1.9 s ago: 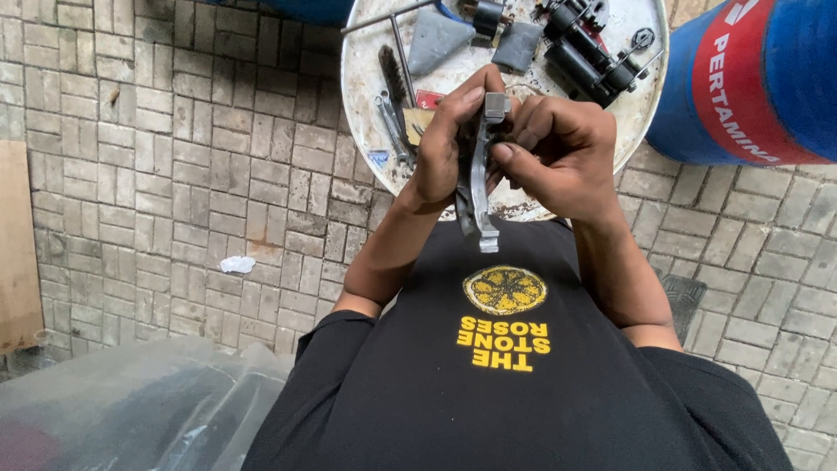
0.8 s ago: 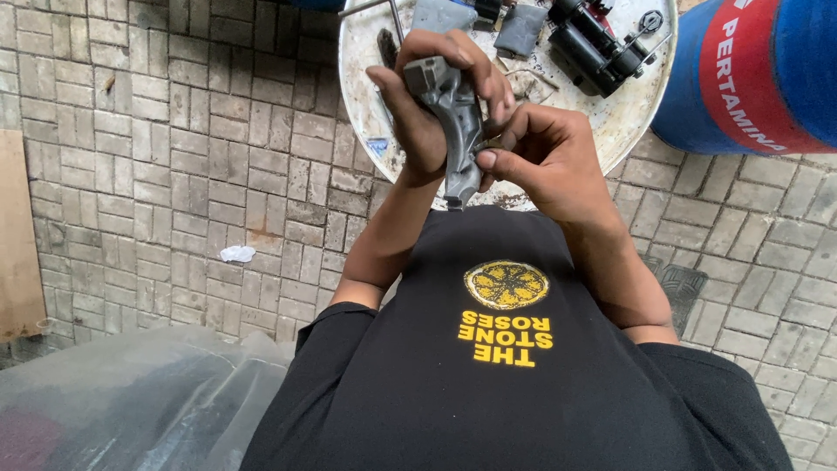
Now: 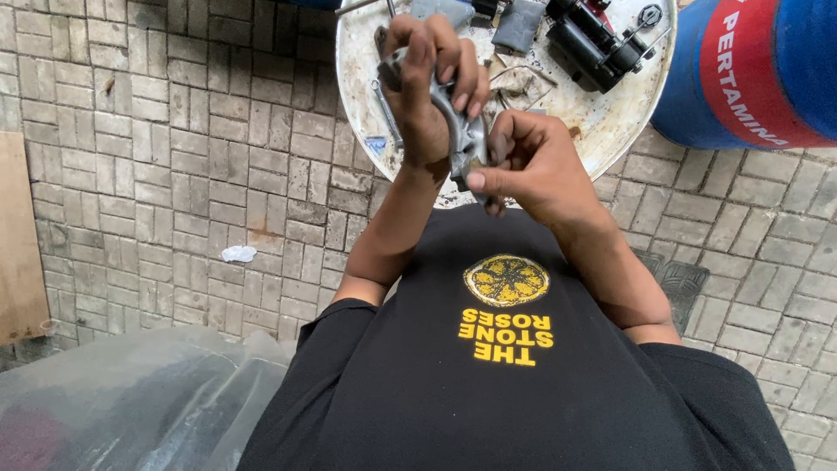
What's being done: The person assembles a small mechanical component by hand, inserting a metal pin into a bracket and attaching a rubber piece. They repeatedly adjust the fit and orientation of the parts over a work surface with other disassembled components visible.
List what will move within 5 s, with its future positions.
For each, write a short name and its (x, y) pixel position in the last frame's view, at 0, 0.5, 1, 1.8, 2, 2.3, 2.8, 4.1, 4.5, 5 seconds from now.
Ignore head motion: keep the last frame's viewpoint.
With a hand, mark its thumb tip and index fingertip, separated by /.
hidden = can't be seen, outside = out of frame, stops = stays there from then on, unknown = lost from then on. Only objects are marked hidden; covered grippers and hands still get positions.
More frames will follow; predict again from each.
curved grey metal brake shoe: (454, 118) (437, 111) (442, 113) (442, 122) (437, 123) (428, 136) (436, 141) (455, 96) (506, 86) (532, 138)
small dark folded sandpaper piece: (473, 171) (463, 185) (469, 187) (477, 194) (480, 190) (477, 182) (472, 196) (499, 129) (555, 95) (560, 70)
left hand: (422, 46)/(431, 66) (382, 54)/(406, 67) (391, 68)/(413, 72) (383, 69)/(401, 73) (372, 71)/(397, 78) (372, 139)/(382, 114) (395, 151)/(398, 124) (431, 70)/(427, 69) (444, 96)/(500, 26) (553, 82)/(559, 61)
right hand: (462, 181)/(500, 166) (459, 176)/(461, 121) (467, 185)/(465, 123) (479, 193)/(467, 132) (484, 186)/(491, 167) (475, 179)/(467, 174) (472, 190)/(487, 183) (494, 118)/(516, 133) (553, 95)/(586, 98) (572, 51)/(593, 55)

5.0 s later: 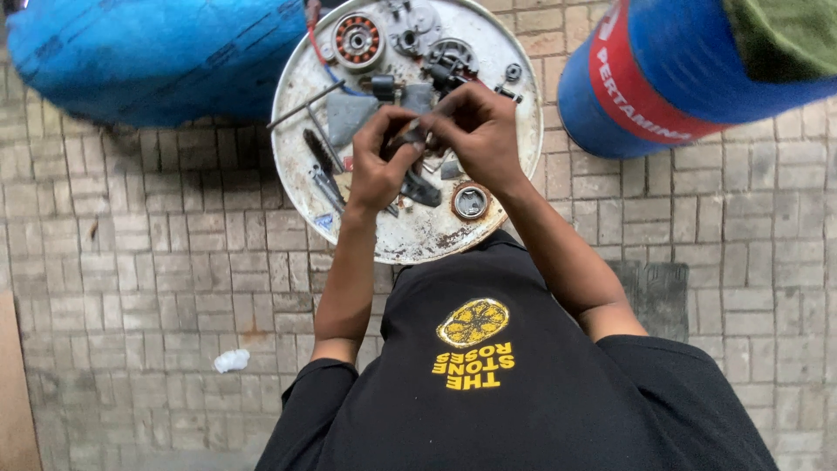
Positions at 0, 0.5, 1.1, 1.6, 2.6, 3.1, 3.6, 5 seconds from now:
curved grey metal brake shoe: (416, 186) (416, 186) (455, 108) (454, 115) (464, 144) (459, 144) (458, 140) (411, 108)
small dark folded sandpaper piece: (418, 132) (459, 89) (489, 72) (493, 82) (499, 117) (484, 101) (481, 96) (474, 99)
left hand: (419, 142)/(418, 127) (453, 106)/(454, 78) (493, 112)/(472, 56) (478, 117)/(477, 104) (504, 151)/(477, 127) (495, 146)/(468, 126) (495, 149)/(471, 122) (403, 72)/(408, 52)
right hand: (419, 118)/(436, 118) (460, 87)/(476, 83) (488, 68)/(502, 74) (500, 80)/(508, 90) (507, 114)/(512, 118) (503, 93)/(501, 102) (487, 92)/(482, 98) (478, 97)/(486, 104)

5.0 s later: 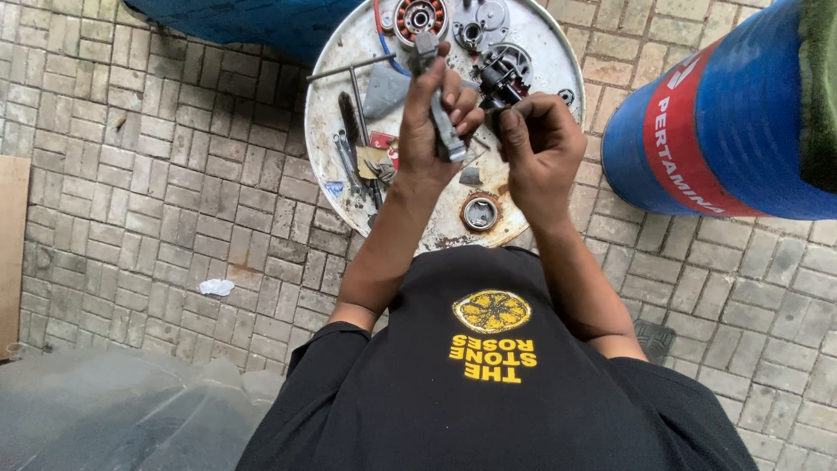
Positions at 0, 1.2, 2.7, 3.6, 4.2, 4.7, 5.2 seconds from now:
curved grey metal brake shoe: (439, 105) (438, 123) (459, 154) (459, 151) (456, 159) (452, 160) (448, 159)
small dark folded sandpaper piece: (501, 114) (464, 177) (458, 197) (455, 162) (463, 138) (462, 146) (471, 148)
left hand: (436, 68)/(447, 48) (408, 79)/(455, 91) (450, 106)/(484, 119) (440, 90)/(487, 110) (435, 99)/(485, 99) (434, 103)/(480, 118) (449, 105)/(475, 155)
right hand: (504, 113)/(512, 121) (472, 188)/(468, 178) (455, 208)/(472, 199) (448, 175)/(476, 178) (463, 132)/(492, 147) (456, 140)/(477, 155) (472, 143)/(493, 152)

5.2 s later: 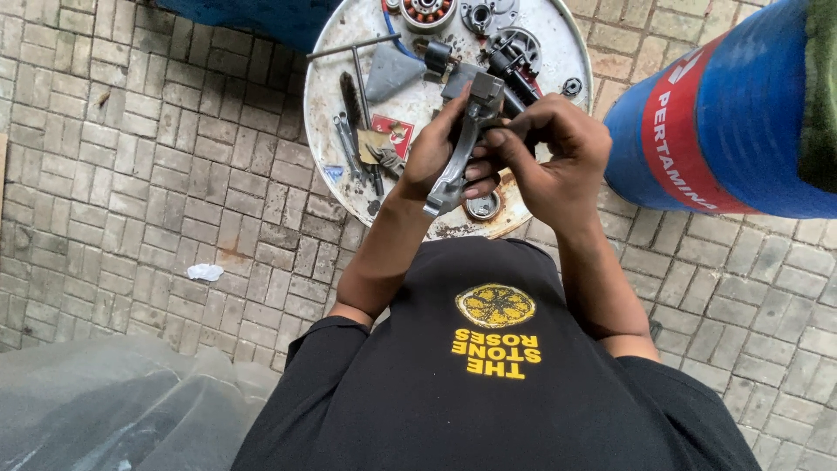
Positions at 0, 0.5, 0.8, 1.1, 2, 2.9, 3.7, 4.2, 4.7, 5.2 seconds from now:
curved grey metal brake shoe: (464, 141) (483, 151) (483, 150) (489, 152) (509, 146) (527, 151) (495, 136) (507, 123) (505, 129) (512, 132)
small dark folded sandpaper piece: (492, 130) (499, 114) (508, 113) (508, 130) (536, 168) (541, 172) (537, 167) (524, 140) (557, 104) (529, 126)
left hand: (468, 84)/(492, 138) (469, 91)/(511, 87) (467, 93)/(501, 93) (473, 93)/(502, 100) (496, 99)/(526, 101) (521, 95)/(549, 105) (488, 89)/(509, 93) (502, 105)/(522, 68) (503, 136)/(528, 72) (500, 103)/(535, 84)
right hand: (494, 124)/(514, 135) (503, 108)/(517, 116) (511, 111)/(518, 119) (510, 126)/(516, 124) (548, 166)/(547, 172) (542, 170)/(541, 168) (537, 169)/(538, 165) (521, 143)/(531, 144) (553, 108)/(558, 132) (525, 131)/(534, 156)

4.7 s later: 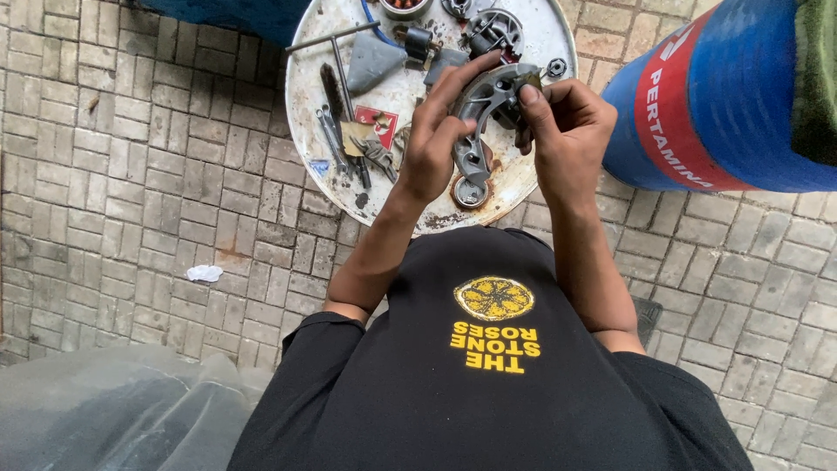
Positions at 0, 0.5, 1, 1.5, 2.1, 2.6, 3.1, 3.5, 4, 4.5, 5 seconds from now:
curved grey metal brake shoe: (476, 115) (482, 118) (487, 118) (485, 114) (475, 127) (474, 135) (475, 133) (474, 133) (476, 136) (472, 139) (467, 123)
small dark folded sandpaper piece: (527, 86) (501, 111) (522, 94) (555, 78) (520, 101) (529, 99) (538, 78) (532, 85) (535, 79) (526, 85) (527, 88)
left hand: (475, 122)/(495, 54) (467, 88)/(503, 67) (476, 98)/(506, 68) (471, 99)/(499, 68) (478, 93)/(499, 83) (482, 102)/(502, 98) (482, 99)/(499, 89) (476, 99)/(494, 91) (479, 104)/(497, 96) (474, 104)/(493, 100) (463, 76)/(495, 71)
right hand: (523, 91)/(531, 116) (495, 116)/(507, 141) (518, 100)/(517, 129) (558, 84)/(550, 115) (513, 105)/(540, 66) (528, 103)/(528, 106) (535, 83)/(535, 113) (530, 91)/(529, 109) (532, 87)/(533, 112) (522, 95)/(529, 112) (530, 96)/(533, 105)

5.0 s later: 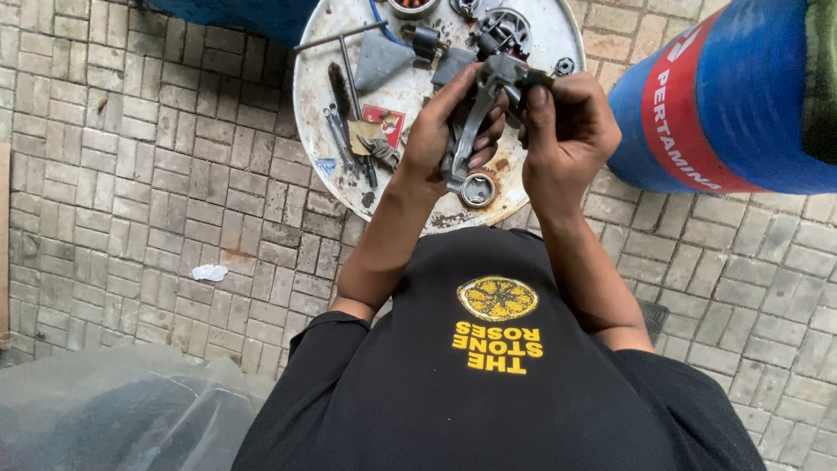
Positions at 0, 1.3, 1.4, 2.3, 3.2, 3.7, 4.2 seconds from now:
curved grey metal brake shoe: (475, 120) (455, 116) (453, 121) (451, 129) (424, 103) (423, 99) (387, 95)
small dark folded sandpaper piece: (536, 84) (454, 155) (449, 164) (443, 171) (445, 168) (443, 161) (446, 159)
left hand: (471, 73)/(503, 68) (408, 62)/(474, 79) (406, 59)/(476, 82) (439, 72)/(473, 87) (390, 58)/(429, 65) (399, 59)/(423, 60) (353, 57)/(384, 59)
right hand: (539, 91)/(542, 102) (448, 159)/(480, 164) (444, 173)/(471, 177) (440, 182)/(462, 178) (450, 172)/(449, 167) (451, 165)/(443, 159) (446, 160)/(451, 162)

